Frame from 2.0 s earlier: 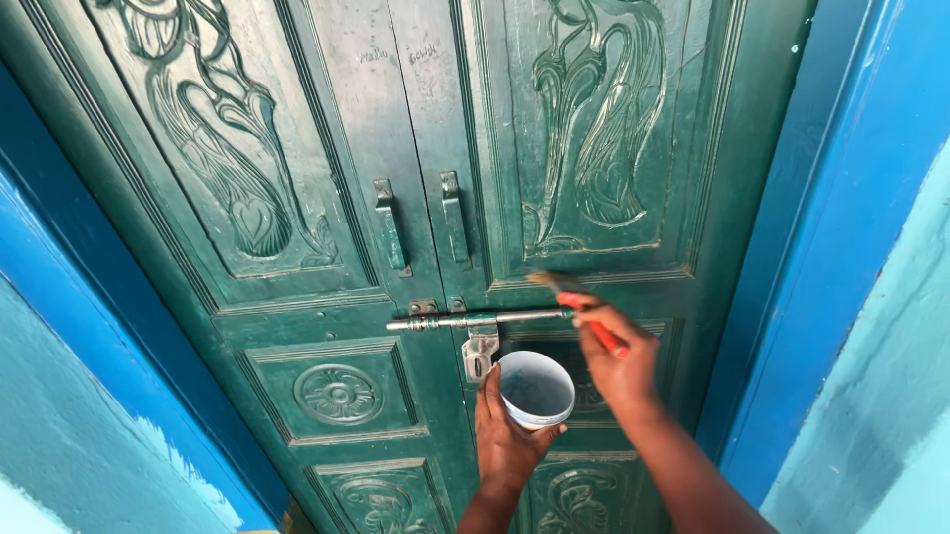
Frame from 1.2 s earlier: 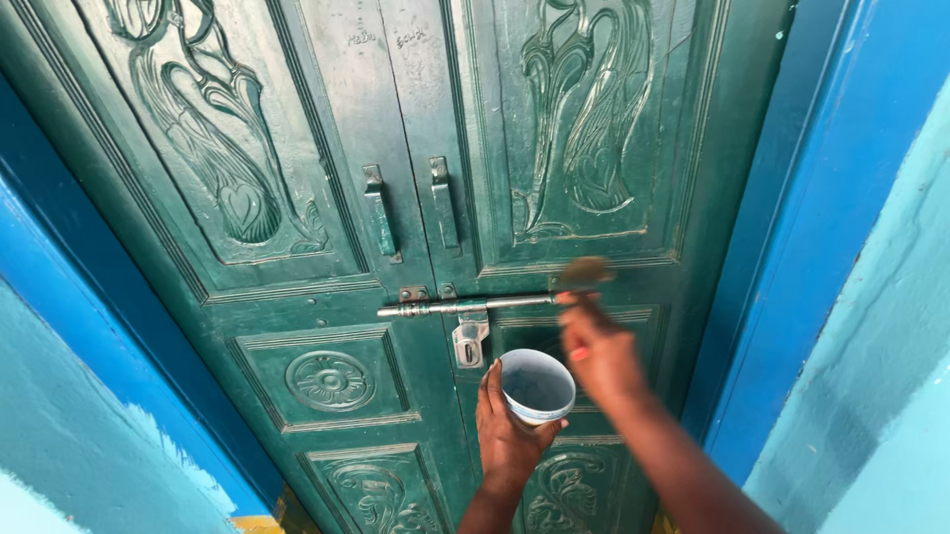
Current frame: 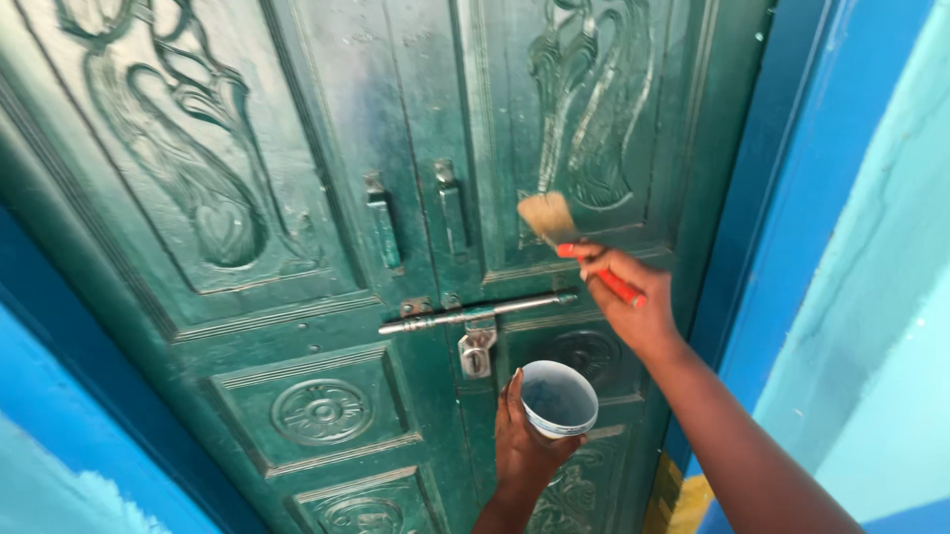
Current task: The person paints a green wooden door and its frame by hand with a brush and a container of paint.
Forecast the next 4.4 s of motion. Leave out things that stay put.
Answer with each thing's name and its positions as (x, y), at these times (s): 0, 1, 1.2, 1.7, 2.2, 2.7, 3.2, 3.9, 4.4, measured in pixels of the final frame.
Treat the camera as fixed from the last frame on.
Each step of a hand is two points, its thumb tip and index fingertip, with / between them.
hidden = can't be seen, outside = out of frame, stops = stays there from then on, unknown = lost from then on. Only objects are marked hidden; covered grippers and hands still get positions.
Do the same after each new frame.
red-handled paintbrush: (574, 252) (759, 117) (719, 228) (696, 330) (695, 379) (703, 336) (707, 315) (663, 407) (660, 425)
small white paint container: (557, 402) (637, 347) (641, 349) (640, 390) (648, 393) (641, 392) (634, 399) (624, 436) (614, 428)
left hand: (582, 439)/(516, 371) (670, 380)/(590, 322) (672, 380)/(600, 325) (669, 419)/(601, 368) (674, 422)/(611, 372) (670, 422)/(603, 370) (662, 426)/(598, 379) (651, 465)/(592, 415) (637, 454)/(579, 407)
right hand: (588, 275)/(586, 274) (759, 130)/(773, 130) (723, 248)/(730, 247) (695, 357)/(701, 353) (703, 401)/(705, 398) (708, 338)/(706, 339) (717, 335)/(717, 337) (670, 428)/(671, 427) (668, 432)/(668, 434)

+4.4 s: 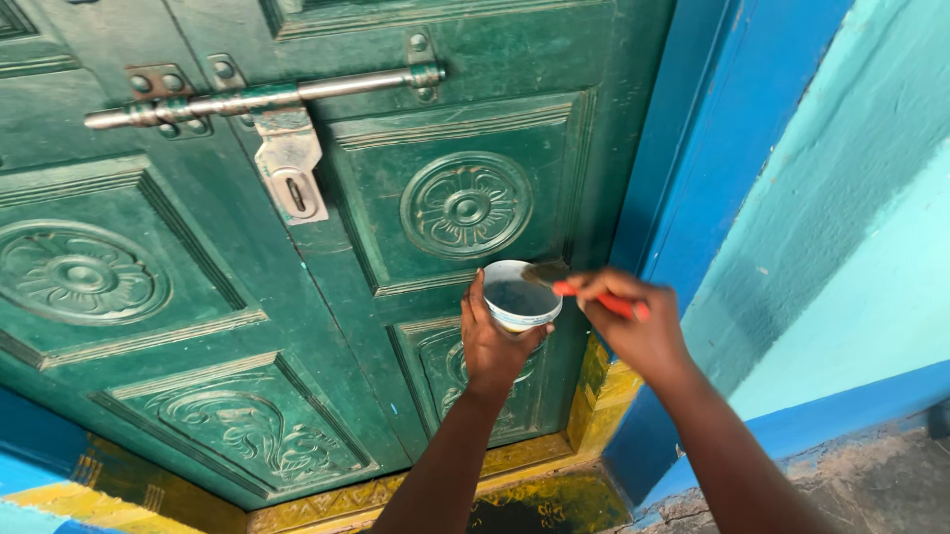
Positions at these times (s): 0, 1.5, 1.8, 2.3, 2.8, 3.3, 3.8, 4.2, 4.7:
red-handled paintbrush: (576, 288) (500, 302) (493, 320) (445, 155) (416, 306) (378, 294) (338, 242) (379, 343) (420, 317)
small white paint container: (521, 298) (452, 320) (442, 329) (437, 306) (408, 328) (399, 339) (390, 353) (400, 387) (427, 385)
left hand: (549, 330)/(477, 271) (486, 347)/(407, 298) (476, 357)/(397, 307) (471, 333)/(388, 281) (445, 339)/(371, 306) (433, 362)/(354, 316) (423, 378)/(346, 335) (435, 406)/(367, 369) (456, 410)/(388, 366)
right hand: (585, 297)/(585, 298) (504, 332)/(503, 331) (496, 339)/(493, 336) (462, 164)/(462, 161) (417, 338)/(411, 335) (387, 311)/(374, 307) (343, 285)/(333, 280) (386, 368)/(378, 367) (427, 320)/(423, 320)

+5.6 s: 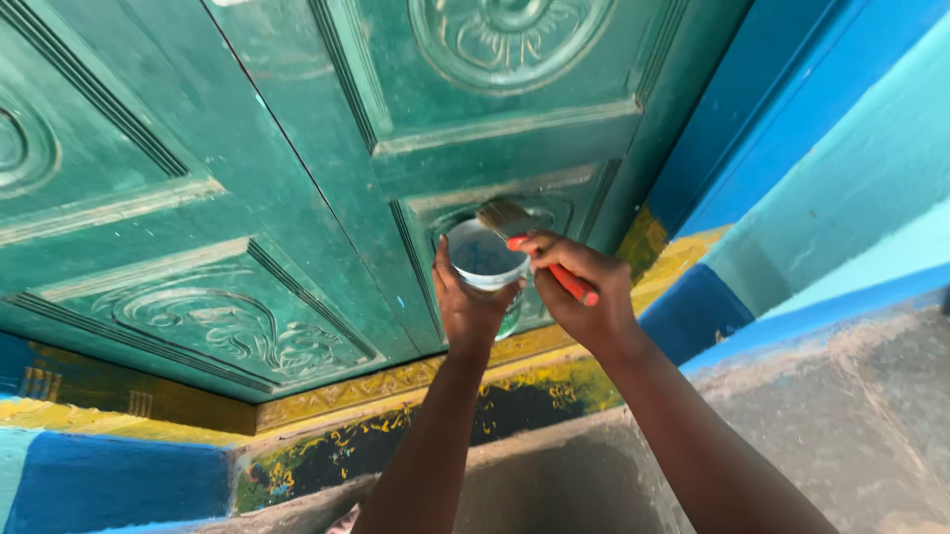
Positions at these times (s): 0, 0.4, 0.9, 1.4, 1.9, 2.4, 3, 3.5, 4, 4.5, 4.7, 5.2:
red-handled paintbrush: (527, 245) (624, 154) (598, 235) (678, 151) (675, 182) (623, 246) (556, 199) (398, 208) (384, 267) (260, 135) (166, 45) (200, 194)
small white paint container: (485, 257) (513, 246) (537, 244) (576, 236) (580, 248) (569, 268) (503, 243) (403, 259) (366, 272) (314, 231) (290, 199) (252, 202)
left hand: (524, 281)/(438, 239) (548, 276)/(464, 226) (573, 274)/(491, 224) (607, 271)/(528, 213) (611, 278)/(535, 224) (594, 298)/(533, 244) (541, 271)/(458, 221) (448, 266)/(364, 237) (417, 289)/(315, 260) (369, 265)/(235, 214) (352, 236)/(201, 175) (311, 225)/(170, 172)
right hand: (541, 266)/(544, 264) (633, 187)/(637, 194) (602, 266)/(608, 264) (708, 161)/(702, 162) (667, 213)/(667, 215) (629, 262)/(631, 261) (545, 232)/(553, 241) (415, 264)/(412, 262) (394, 297)/(381, 282) (279, 181)/(243, 167) (205, 130)/(155, 101) (200, 235)/(176, 215)

